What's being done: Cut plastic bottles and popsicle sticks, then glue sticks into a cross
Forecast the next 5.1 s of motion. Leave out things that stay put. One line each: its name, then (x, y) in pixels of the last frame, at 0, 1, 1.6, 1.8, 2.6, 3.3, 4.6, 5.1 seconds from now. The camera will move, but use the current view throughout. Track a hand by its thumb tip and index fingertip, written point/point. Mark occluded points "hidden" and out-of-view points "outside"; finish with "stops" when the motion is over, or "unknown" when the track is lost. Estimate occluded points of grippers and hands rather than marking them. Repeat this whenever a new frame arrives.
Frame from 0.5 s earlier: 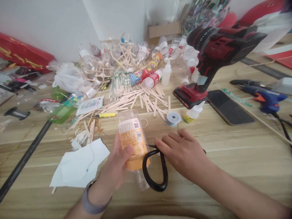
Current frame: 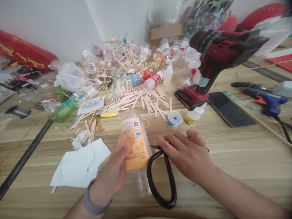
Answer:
clear plastic bottle with orange label: (135, 149) (136, 149) (136, 151) (137, 147) (136, 151) (136, 149) (119, 143) (127, 146)
large black scissors: (163, 163) (168, 145) (168, 153) (161, 153) (171, 164) (170, 149) (189, 157) (188, 162)
left hand: (130, 139)/(138, 132) (139, 157)/(130, 125) (137, 154)/(134, 126) (136, 142)/(137, 129) (130, 146)/(142, 143) (128, 138)/(144, 140) (108, 133)/(121, 115) unknown
right hand: (169, 141)/(159, 139) (156, 152)/(166, 167) (154, 160)/(167, 173) (164, 146)/(160, 153) (151, 163)/(161, 174) (158, 152)/(163, 162) (166, 149)/(162, 149) (170, 164)/(165, 159)

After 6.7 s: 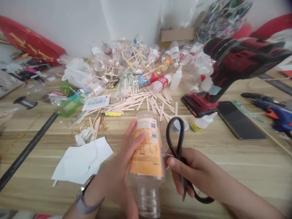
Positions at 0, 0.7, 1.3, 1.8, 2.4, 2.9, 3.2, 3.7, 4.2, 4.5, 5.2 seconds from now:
clear plastic bottle with orange label: (147, 157) (119, 128) (131, 132) (132, 131) (135, 133) (135, 138) (138, 137) (126, 137) (125, 138) (128, 139) (134, 137)
large black scissors: (180, 161) (184, 170) (164, 165) (161, 157) (175, 147) (187, 177) (186, 167) (174, 164) (176, 171) (178, 164) (193, 174)
left hand: (143, 182)/(141, 136) (123, 135)/(125, 117) (126, 122)/(134, 122) (129, 126)/(132, 120) (133, 130)/(132, 121) (134, 138)/(138, 122) (136, 144)/(142, 127) (144, 154)/(146, 130) (140, 157)/(143, 130) (143, 159)/(149, 131) (145, 147)/(150, 132)
right hand: (162, 159)/(166, 173) (169, 163)/(160, 174) (175, 153)/(163, 150) (175, 150)/(165, 149) (161, 146)/(163, 157) (168, 153)/(171, 179) (164, 160)/(168, 187) (161, 158)/(165, 171) (162, 160)/(164, 178) (164, 159)/(168, 174) (174, 150)/(168, 153)

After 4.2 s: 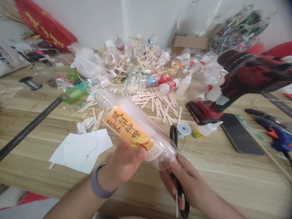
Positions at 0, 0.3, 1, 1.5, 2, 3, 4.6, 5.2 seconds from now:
clear plastic bottle with orange label: (136, 129) (139, 131) (142, 131) (142, 132) (141, 131) hidden hidden (146, 132)
large black scissors: (177, 170) (179, 164) (193, 176) (188, 155) (182, 158) (185, 159) (181, 163) (181, 162)
left hand: (150, 149)/(154, 125) (153, 151)/(159, 127) (154, 141)/(157, 129) (157, 144)/(161, 129) (158, 147)/(167, 143) unknown
right hand: (165, 158)/(163, 176) (166, 157)/(167, 173) (177, 151)/(170, 153) (166, 152)/(169, 162) (166, 152)/(166, 173) (166, 159)/(167, 171) (166, 153)/(166, 183) (166, 152)/(164, 178)

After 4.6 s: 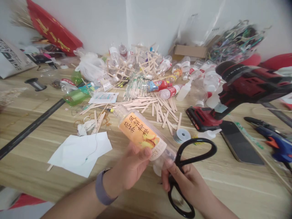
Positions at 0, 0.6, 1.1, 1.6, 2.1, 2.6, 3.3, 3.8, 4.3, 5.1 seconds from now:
clear plastic bottle with orange label: hidden (146, 137) (145, 138) (146, 138) (146, 137) (143, 137) (140, 135) hidden hidden (137, 143)
large black scissors: (180, 169) (180, 169) (180, 169) (179, 167) (179, 168) (178, 167) (206, 159) (178, 153) (160, 150) (176, 151)
right hand: (165, 158)/(165, 190) (165, 157)/(163, 184) (164, 161)/(166, 164) (166, 154)/(167, 162) (165, 153)/(165, 159) (164, 156)/(164, 162) (186, 148)/(186, 134) (176, 149)/(165, 133) (166, 148)/(172, 149) (171, 154)/(170, 134)

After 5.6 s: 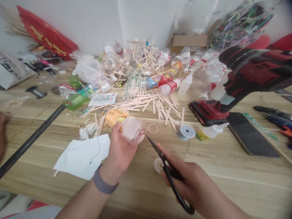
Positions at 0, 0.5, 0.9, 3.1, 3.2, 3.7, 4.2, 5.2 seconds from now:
clear plastic bottle with orange label: (125, 125) (125, 125) (122, 125) (134, 126) (132, 125) (136, 128) (136, 128) (139, 130)
large black scissors: (168, 170) (167, 166) (178, 174) hidden (172, 168) (178, 171) (182, 168) (172, 171)
left hand: (122, 119)/(131, 119) (129, 122)/(130, 119) (123, 130)/(130, 119) (130, 125)/(146, 124) (134, 126)/(140, 122) (132, 120)/(143, 123) (126, 119)/(140, 120) (133, 122)/(146, 126)
right hand: (161, 174)/(152, 145) (164, 169)/(155, 142) (169, 182)/(147, 163) unknown

